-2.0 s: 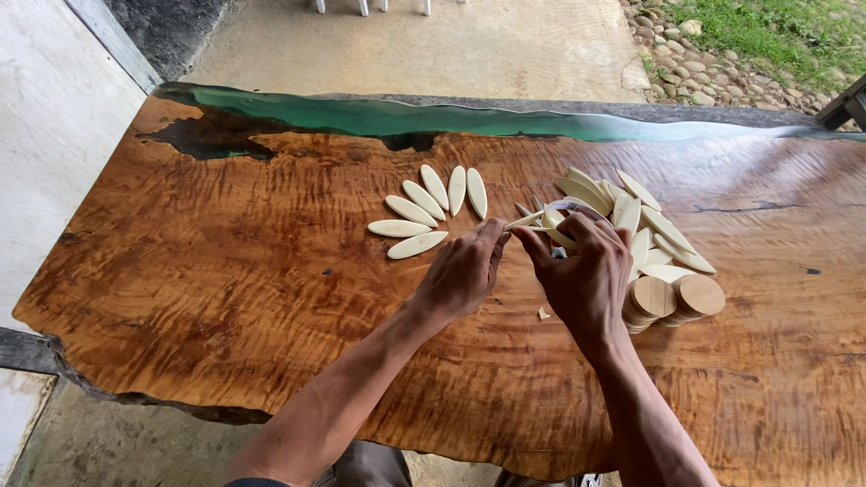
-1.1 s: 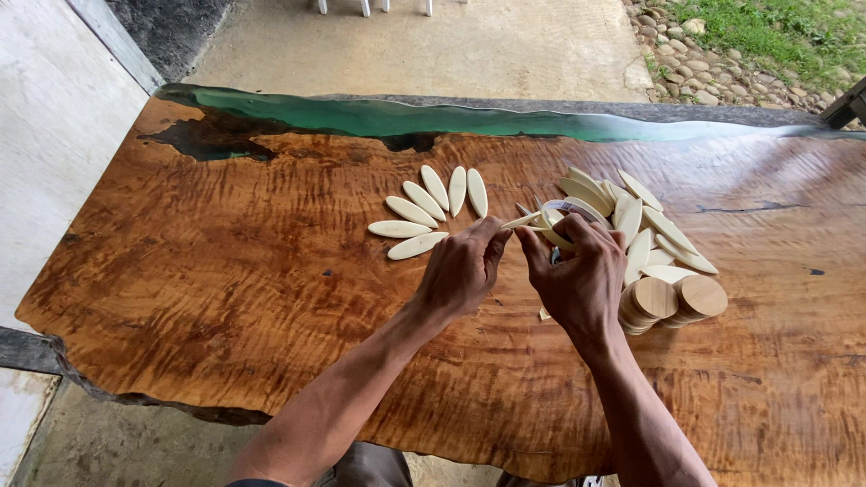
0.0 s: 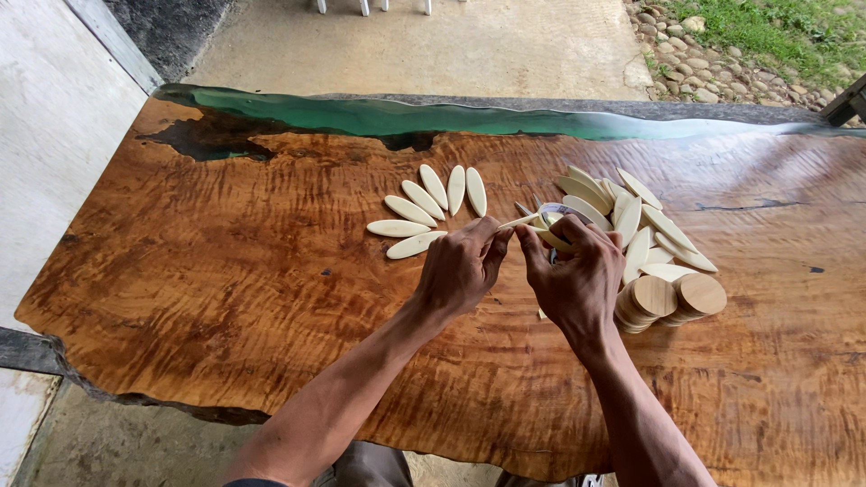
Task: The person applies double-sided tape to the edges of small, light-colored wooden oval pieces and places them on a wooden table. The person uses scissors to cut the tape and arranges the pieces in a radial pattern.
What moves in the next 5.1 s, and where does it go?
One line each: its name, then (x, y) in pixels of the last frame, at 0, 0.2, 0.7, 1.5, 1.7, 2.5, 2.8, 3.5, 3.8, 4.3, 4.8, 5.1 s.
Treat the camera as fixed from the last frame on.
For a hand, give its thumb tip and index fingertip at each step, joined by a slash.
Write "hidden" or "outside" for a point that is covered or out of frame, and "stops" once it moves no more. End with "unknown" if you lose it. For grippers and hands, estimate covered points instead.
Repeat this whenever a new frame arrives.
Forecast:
light wooden oval piece: (509, 226) (508, 226) (504, 227) (498, 230) (497, 231) (489, 232) (489, 233) (486, 233) stops
roll of double-sided tape: (567, 229) (565, 230) (562, 231) (558, 231) (564, 234) (554, 234) stops
left hand: (517, 234)/(497, 247) (518, 235)/(499, 247) (513, 232)/(498, 250) (509, 234)/(490, 250) (512, 233)/(490, 251) (509, 231)/(478, 248) stops

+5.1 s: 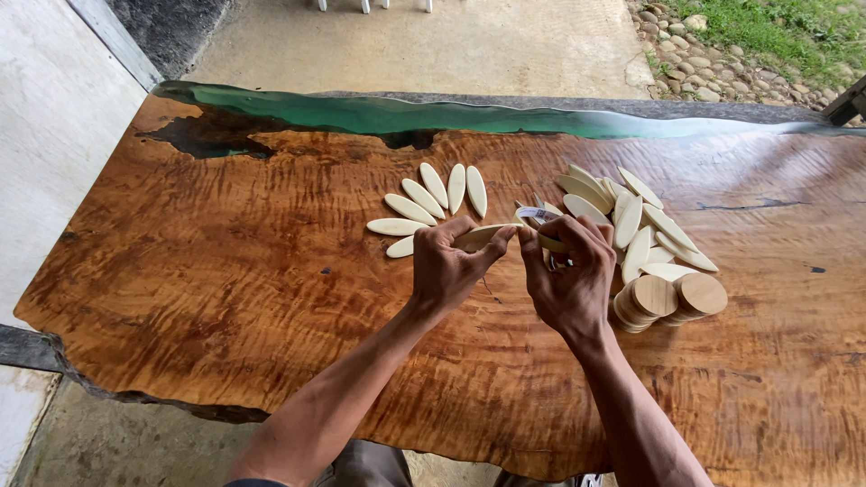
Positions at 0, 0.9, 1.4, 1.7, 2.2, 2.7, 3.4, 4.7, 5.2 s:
light wooden oval piece: (484, 237) (502, 254) (501, 243) (495, 242) (493, 246) (492, 244) (494, 285) (459, 255) (454, 259)
roll of double-sided tape: (551, 231) (549, 234) (542, 238) (538, 241) (539, 240) (539, 238) (543, 245) (483, 185) (484, 180)
black-handled scissors: (552, 253) (552, 253) (552, 253) (552, 253) (552, 253) (552, 253) (552, 253) (552, 239) (558, 205)
left hand: (507, 229)/(481, 250) (505, 236)/(524, 243) (511, 239)/(517, 248) (508, 235)/(510, 253) (517, 248)/(514, 253) (514, 241)/(517, 251) (510, 253)/(516, 261) (470, 211)/(473, 217) (464, 207)/(472, 214)
right hand: (525, 225)/(536, 251) (543, 231)/(542, 244) (529, 236)/(530, 250) (524, 241)/(528, 253) (528, 238)/(529, 252) (528, 236)/(529, 250) (534, 227)/(537, 224) (562, 265)/(568, 242) (545, 227)/(572, 195)

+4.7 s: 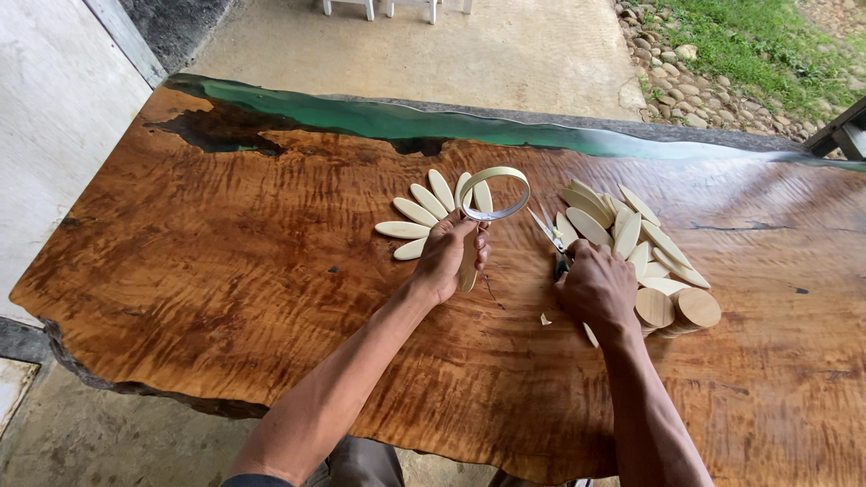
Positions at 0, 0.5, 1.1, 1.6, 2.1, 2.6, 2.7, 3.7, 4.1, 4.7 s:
light wooden oval piece: (468, 260) (463, 263) (462, 287) (464, 263) (473, 269) (472, 270) (473, 270) (486, 252) (490, 239) (500, 261)
roll of double-sided tape: (495, 193) (497, 189) (524, 212) (521, 201) (515, 239) (511, 232) (514, 235) (512, 203) (497, 183) (519, 212)
black-handled scissors: (559, 249) (572, 216) (542, 224) (536, 242) (543, 228) (525, 237) (525, 240) (531, 251) stops
left hand: (482, 217)/(484, 223) (475, 214)/(483, 221) (497, 229)/(495, 237) (484, 221)/(491, 225) (490, 228)/(512, 231) (491, 248)/(506, 239) (492, 248)/(506, 238) (492, 239)/(498, 210) (488, 224)/(484, 193) (506, 247)/(504, 217)
right hand: (566, 274)/(572, 253) (555, 236)/(582, 207) (511, 234)/(540, 216) (503, 262)/(520, 240) (512, 239)/(531, 218) (496, 251)/(515, 228) (497, 253)/(514, 231) (521, 287)/(525, 266) (535, 292)/(534, 271) (526, 292)/(524, 269)

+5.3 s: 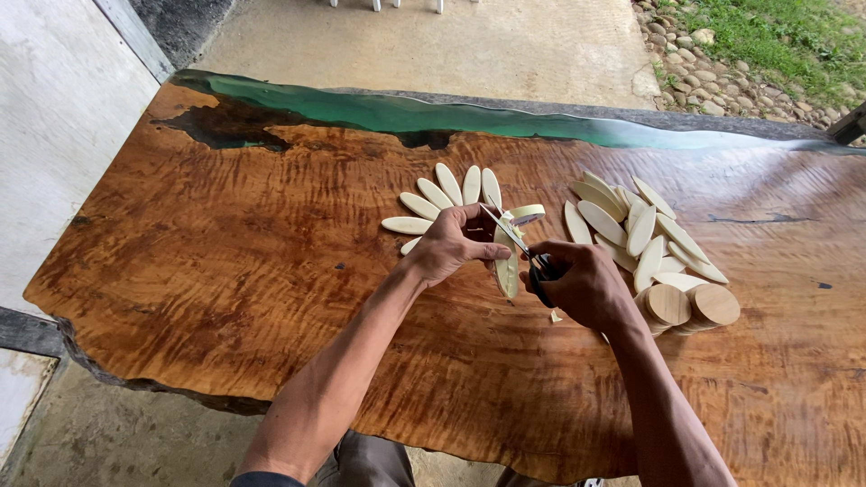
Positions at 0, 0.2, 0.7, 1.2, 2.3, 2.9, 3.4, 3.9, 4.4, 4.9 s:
light wooden oval piece: (506, 264) (509, 270) (506, 272) (507, 275) (491, 275) (488, 277) (495, 284) (500, 272) (499, 229) (491, 216)
roll of double-sided tape: (522, 216) (528, 220) (527, 220) (530, 222) (525, 228) (532, 231) (526, 223) (548, 228) (577, 200) (568, 209)
black-handled scissors: (526, 252) (524, 251) (521, 249) (520, 250) (517, 252) (556, 250) (546, 262) (560, 234) (584, 229) (570, 246)
left hand: (514, 256)/(510, 224) (519, 262)/(514, 232) (516, 264)/(512, 233) (518, 263)/(516, 232) (507, 270)/(500, 242) (493, 276)/(509, 216) (499, 279)/(511, 239) (503, 265)/(506, 211) (493, 219)/(487, 201) (483, 207)/(478, 193)
right hand: (524, 284)/(525, 263) (524, 285)/(522, 262) (524, 282)/(520, 257) (530, 289)/(521, 258) (516, 281)/(518, 266) (534, 274)/(538, 262) (534, 294)/(532, 281) (529, 264)/(558, 225) (574, 261)/(599, 231) (568, 270)/(580, 254)

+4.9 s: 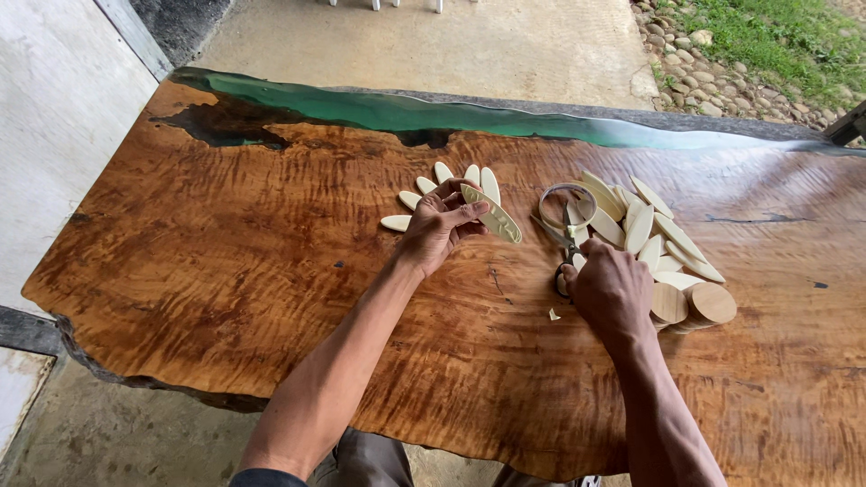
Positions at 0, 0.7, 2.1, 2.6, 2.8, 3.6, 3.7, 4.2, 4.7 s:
light wooden oval piece: (491, 214) (505, 222) (519, 209) (519, 209) (513, 214) (535, 237) (533, 235) (529, 235) (531, 253)
black-handled scissors: (570, 243) (566, 214) stops
left hand: (483, 204)/(478, 190) (501, 219)/(490, 204) (490, 197)/(502, 188) (480, 192)/(504, 189) (488, 197)/(501, 195) (526, 249)/(523, 238) (523, 246)/(521, 237) (528, 247)/(524, 239) (550, 285)/(539, 283)
right hand: (567, 268)/(579, 252) (536, 230)/(533, 224) (546, 224)/(549, 212) (548, 226)/(550, 214) (539, 230)/(539, 221) (529, 239)/(532, 235) (530, 238)/(530, 235) (531, 235)/(524, 227) (537, 240)/(527, 254)

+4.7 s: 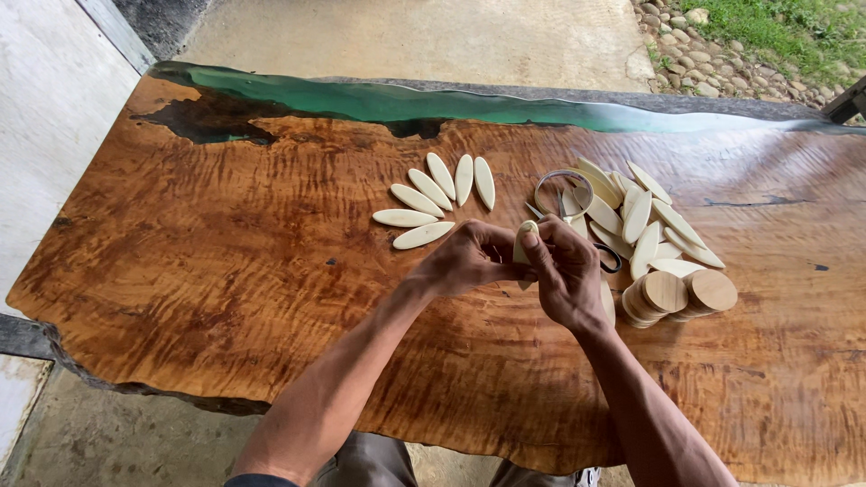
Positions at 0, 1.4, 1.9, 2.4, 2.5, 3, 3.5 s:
light wooden oval piece: (524, 245) (501, 207) (496, 212) (521, 217) (529, 223) (527, 232) (516, 212)
left hand: (544, 278)/(533, 276) (505, 207)/(513, 239) (477, 184)/(487, 205) (508, 229)/(504, 211) (517, 241)/(511, 224) (576, 402)/(563, 405) (602, 396)/(601, 394)
right hand: (530, 231)/(520, 246) (521, 230)/(518, 231) (521, 226)/(510, 223) (532, 220)/(548, 202) (525, 224)/(534, 214) (526, 235)/(529, 220) (520, 200)/(520, 176)

